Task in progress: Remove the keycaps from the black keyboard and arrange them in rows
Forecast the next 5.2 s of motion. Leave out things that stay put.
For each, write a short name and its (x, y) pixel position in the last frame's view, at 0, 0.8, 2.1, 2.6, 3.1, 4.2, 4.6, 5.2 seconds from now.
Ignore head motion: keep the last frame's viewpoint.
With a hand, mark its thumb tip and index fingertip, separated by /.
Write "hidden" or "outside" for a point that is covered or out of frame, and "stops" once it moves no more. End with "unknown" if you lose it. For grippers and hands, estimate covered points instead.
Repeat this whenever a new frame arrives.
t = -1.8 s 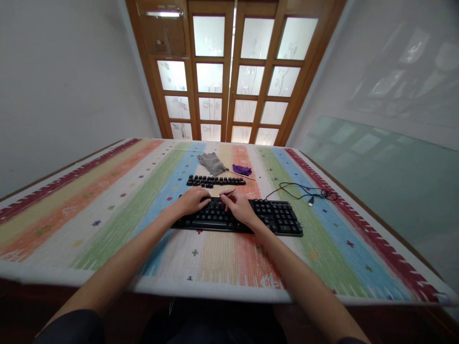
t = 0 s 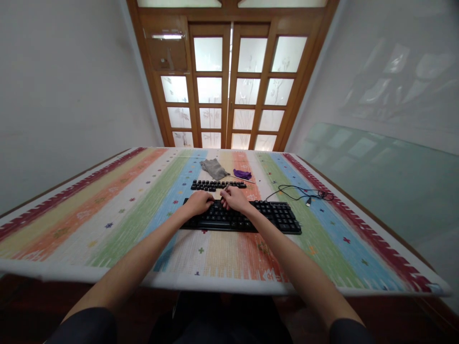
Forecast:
thin dark keycap prying tool: (224, 192) (236, 187) (245, 188) (244, 189) (239, 191) (231, 193) (228, 195) (224, 192)
black keycap: (222, 198) (221, 196) (218, 189) stops
left hand: (210, 202)/(214, 203) (221, 202)/(224, 197) (218, 192)/(218, 194) (217, 190)/(217, 192) (218, 195)/(218, 197) (216, 202)/(219, 203) stops
right hand: (218, 192)/(222, 197) (228, 187)/(230, 192) (240, 185)/(239, 191) (239, 186)/(238, 192) (233, 192)/(233, 198) (224, 195)/(226, 200) (221, 197)/(222, 201) (218, 194)/(220, 201)

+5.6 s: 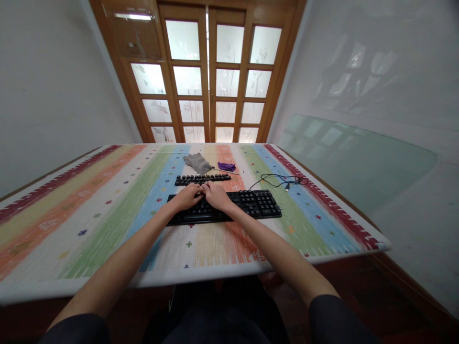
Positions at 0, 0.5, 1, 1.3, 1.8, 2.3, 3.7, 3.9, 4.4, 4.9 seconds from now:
thin dark keycap prying tool: (207, 186) (217, 183) (223, 179) (224, 176) (225, 175) (228, 176) (221, 184) (217, 185) (211, 183) (226, 178)
black keycap: hidden (208, 192) (210, 189) (207, 185) (206, 181) (206, 182) (206, 184) hidden hidden hidden
left hand: (201, 196)/(204, 198) (205, 198)/(211, 193) (213, 193)/(213, 192) (211, 188)/(210, 187) (209, 186)/(209, 182) (208, 186)/(208, 186) (205, 183)/(204, 184) (207, 185)/(207, 187) (207, 190)/(207, 192) (207, 188)/(212, 188)
right hand: (202, 185)/(203, 191) (214, 180)/(212, 187) (219, 175)/(217, 182) (219, 172)/(217, 179) (222, 173)/(218, 179) (224, 174)/(220, 180) (215, 189)/(215, 194) (211, 191)/(211, 195) (208, 186)/(212, 193) (221, 178)/(220, 184)

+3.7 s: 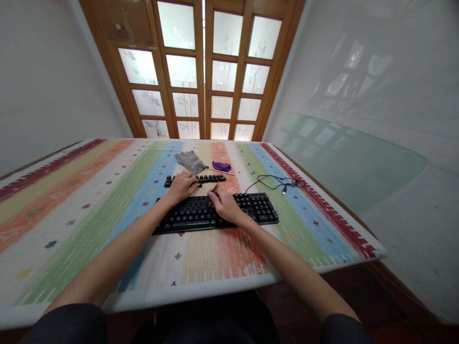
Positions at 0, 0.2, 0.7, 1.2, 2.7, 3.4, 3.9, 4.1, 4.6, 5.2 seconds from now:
thin dark keycap prying tool: (215, 188) (210, 189) (205, 186) (221, 181) (220, 179) (226, 182) stops
black keycap: hidden hidden hidden (209, 196) (199, 187) (199, 185) stops
left hand: (198, 185)/(197, 185) (200, 187)/(200, 189) (200, 192)/(200, 195) (200, 191)/(206, 190) (203, 190)/(203, 186) (202, 189)/(202, 185) (206, 189)/(206, 186) (206, 187)/(205, 187) (204, 188)/(203, 184) (202, 187)/(200, 184)
right hand: (209, 194)/(208, 198) (204, 195)/(204, 200) (201, 190)/(206, 198) (215, 180)/(214, 187) (214, 180)/(212, 183) (221, 183)/(219, 184) stops

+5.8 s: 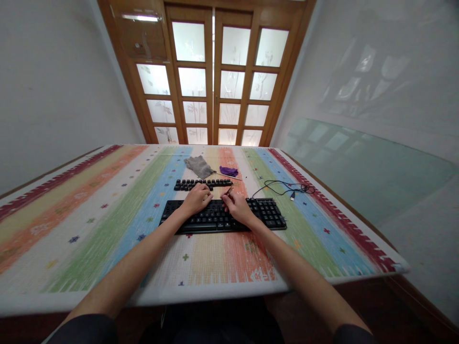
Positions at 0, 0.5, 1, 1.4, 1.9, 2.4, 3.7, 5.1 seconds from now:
thin dark keycap prying tool: (229, 191) (217, 191) (224, 186) (231, 185) (231, 187) (231, 188) (240, 184) (239, 184)
left hand: (212, 195)/(210, 199) (212, 196)/(210, 201) (211, 196)/(212, 198) (211, 192)/(213, 192) (212, 196)/(215, 192) (216, 198)/(216, 195) (216, 192)/(216, 191) (214, 189)/(216, 188)
right hand: (221, 196)/(221, 200) (214, 197)/(216, 202) (219, 184)/(219, 193) (227, 185)/(224, 186) (226, 188)/(223, 188) (226, 189)/(223, 189) (237, 182)/(232, 184) (236, 183)/(232, 184)

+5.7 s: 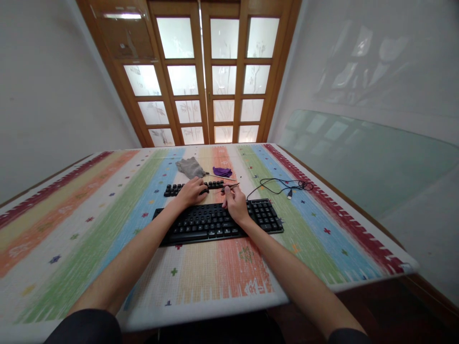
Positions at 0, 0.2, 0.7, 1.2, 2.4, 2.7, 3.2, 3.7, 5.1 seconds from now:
thin dark keycap prying tool: (231, 186) (230, 187) (226, 193) (213, 203) (226, 189) (226, 192) (227, 193) (230, 190) (231, 188)
left hand: (206, 193)/(207, 193) (204, 194)/(205, 193) (209, 206)/(209, 208) (209, 207)/(207, 211) (207, 207)/(210, 197) (210, 205)/(212, 193) (213, 204)/(214, 198) (211, 198)/(214, 195) (213, 195)/(213, 196)
right hand: (226, 186)/(223, 188) (225, 187)/(223, 191) (219, 197)/(221, 204) (207, 210)/(212, 213) (221, 192)/(219, 191) (221, 194)/(219, 194) (221, 195)/(217, 195) (225, 190)/(222, 191) (225, 188)/(223, 192)

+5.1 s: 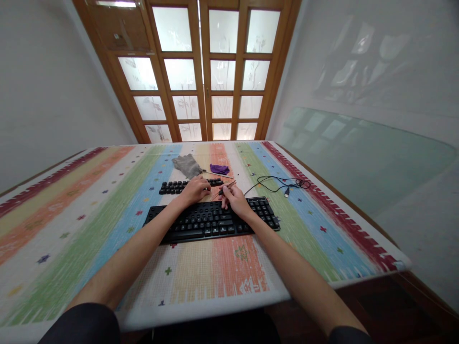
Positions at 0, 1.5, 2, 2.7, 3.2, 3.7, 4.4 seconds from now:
thin dark keycap prying tool: (228, 186) (229, 192) (215, 199) (231, 185) (231, 186) (237, 182) (236, 183)
black keycap: hidden hidden hidden (215, 200) (214, 198) (211, 189) (211, 187)
left hand: (209, 193)/(210, 194) (209, 198)/(211, 198) (213, 201)/(216, 204) (208, 204)/(217, 193) (214, 202)/(217, 192) (212, 193)/(214, 189) (212, 190)/(213, 192)
right hand: (222, 186)/(220, 190) (220, 197)/(224, 202) (210, 206)/(214, 209) (224, 188)/(225, 192) (224, 189)/(224, 191) (229, 184)/(229, 187) (230, 184)/(229, 188)

